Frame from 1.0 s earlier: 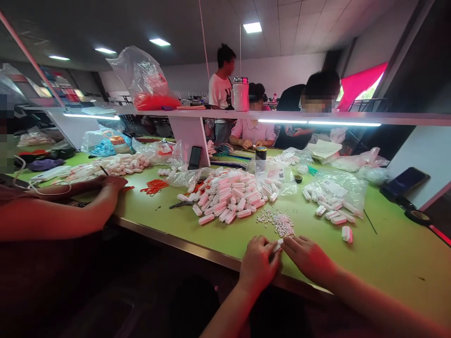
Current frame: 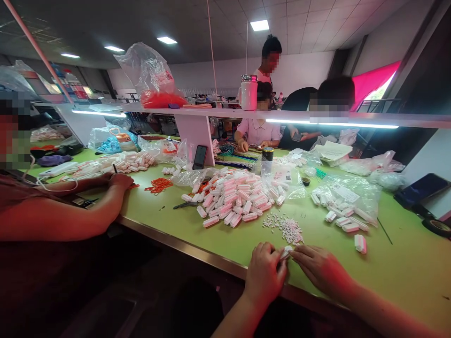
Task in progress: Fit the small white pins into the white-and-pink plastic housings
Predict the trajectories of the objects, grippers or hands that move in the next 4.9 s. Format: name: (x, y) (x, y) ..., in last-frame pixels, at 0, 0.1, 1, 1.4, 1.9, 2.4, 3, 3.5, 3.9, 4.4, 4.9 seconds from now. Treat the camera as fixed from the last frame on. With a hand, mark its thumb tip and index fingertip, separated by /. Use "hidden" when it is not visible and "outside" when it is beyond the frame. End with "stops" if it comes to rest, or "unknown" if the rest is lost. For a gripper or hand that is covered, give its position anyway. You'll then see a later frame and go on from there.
right hand: (299, 259)/(286, 255) (299, 260)/(285, 254) (303, 240)/(297, 239) (306, 238)/(302, 240) (306, 240)/(303, 244) (302, 240)/(298, 240) (290, 248)/(289, 253) (291, 255)/(288, 256) (303, 238)/(300, 240) (306, 238)/(303, 241) (304, 239)/(303, 243)

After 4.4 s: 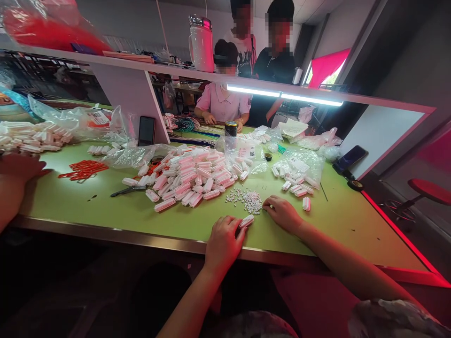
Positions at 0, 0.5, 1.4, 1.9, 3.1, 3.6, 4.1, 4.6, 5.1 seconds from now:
right hand: (266, 207)/(263, 209) (264, 208)/(263, 211) (252, 219)/(247, 221) (262, 206)/(257, 208) (263, 207)/(260, 209) (259, 209)/(259, 212) (255, 213)/(254, 218) (256, 225)/(252, 225) (265, 206)/(262, 208)

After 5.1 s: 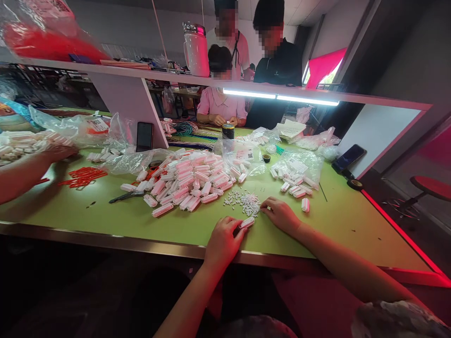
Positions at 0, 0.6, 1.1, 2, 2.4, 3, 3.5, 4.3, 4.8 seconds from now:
white-and-pink plastic housing: (247, 223) (247, 223) (246, 223) (246, 224) (247, 225) (186, 222) (184, 238) (235, 235) (237, 235)
left hand: (244, 228)/(245, 223) (244, 227)/(244, 223) (244, 227)/(245, 224) (244, 228)/(245, 225) (244, 228)/(245, 225) (184, 227)/(184, 222) (183, 243)/(184, 238) (234, 240)/(234, 235) (234, 241)/(234, 235)
right hand: (263, 208)/(261, 210) (260, 208)/(257, 211) (252, 215)/(251, 219) (254, 224)/(249, 224) (255, 224)/(249, 223) (232, 220)/(227, 221) (204, 210)/(201, 214) (242, 229)/(239, 223) (240, 228)/(238, 220)

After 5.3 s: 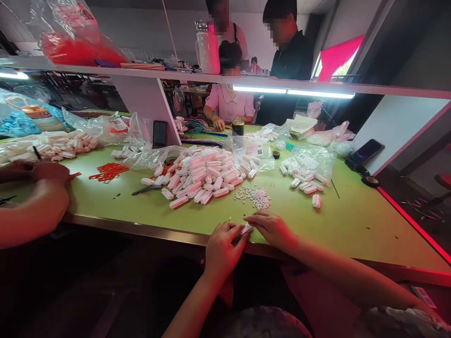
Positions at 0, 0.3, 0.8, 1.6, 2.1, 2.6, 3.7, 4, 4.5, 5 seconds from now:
left hand: (245, 232)/(246, 230) (246, 232)/(245, 230) (246, 231)/(244, 228) (248, 227)/(249, 224) (247, 228)/(249, 224) (248, 228)/(248, 224) (247, 228)/(247, 225) (248, 228)/(247, 223) (244, 230)/(255, 219) (248, 229)/(256, 218)
right hand: (251, 223)/(243, 221) (249, 235)/(240, 227) (234, 216)/(229, 219) (258, 215)/(257, 220) (257, 218)/(253, 223) (260, 214)/(253, 215) (255, 220)/(254, 224) (257, 220)/(251, 222) (256, 201)/(253, 204) (254, 205)/(253, 209)

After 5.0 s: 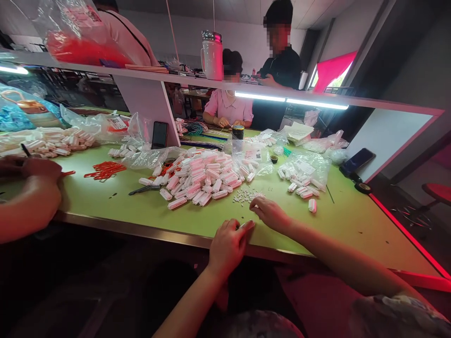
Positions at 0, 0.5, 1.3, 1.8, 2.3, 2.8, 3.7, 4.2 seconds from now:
white-and-pink plastic housing: (247, 225) (248, 226) (243, 229) (248, 225) (248, 226) (248, 226) (246, 229) (312, 195)
left hand: (245, 232)/(253, 221) (247, 230)/(246, 221) (241, 228)/(244, 230) (244, 229)/(243, 221) (245, 230)/(245, 226) (246, 230)/(246, 226) (246, 230)/(247, 225) (240, 195)/(242, 192)
right hand: (252, 208)/(250, 212) (257, 221)/(253, 221) (248, 226)/(243, 230) (256, 216)/(253, 220) (254, 221)/(252, 226) (257, 225)/(251, 224) (256, 234)/(247, 229) (307, 196)/(305, 199)

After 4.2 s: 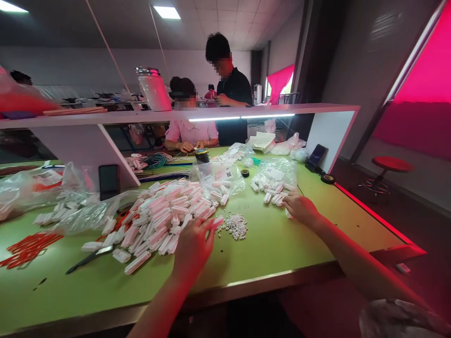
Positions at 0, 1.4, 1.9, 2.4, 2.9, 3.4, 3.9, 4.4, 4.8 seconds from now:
white-and-pink plastic housing: (216, 223) (199, 267) (192, 270) (220, 253) (225, 254) (223, 252) (219, 251) (220, 254) (221, 255)
left hand: (214, 226)/(217, 220) (199, 272)/(198, 262) (191, 272)/(191, 264) (222, 254)/(221, 249) (226, 256)/(225, 250) (223, 253)/(226, 249) (218, 254)/(217, 240) (215, 256)/(219, 250) (212, 260)/(217, 258)
right hand: (283, 203)/(283, 206) (220, 235)/(221, 236) (217, 235)/(214, 236) (241, 226)/(238, 230) (243, 224)/(241, 228) (239, 229)/(239, 232) (241, 244)/(240, 251) (242, 242)/(241, 249) (234, 249)/(234, 249)

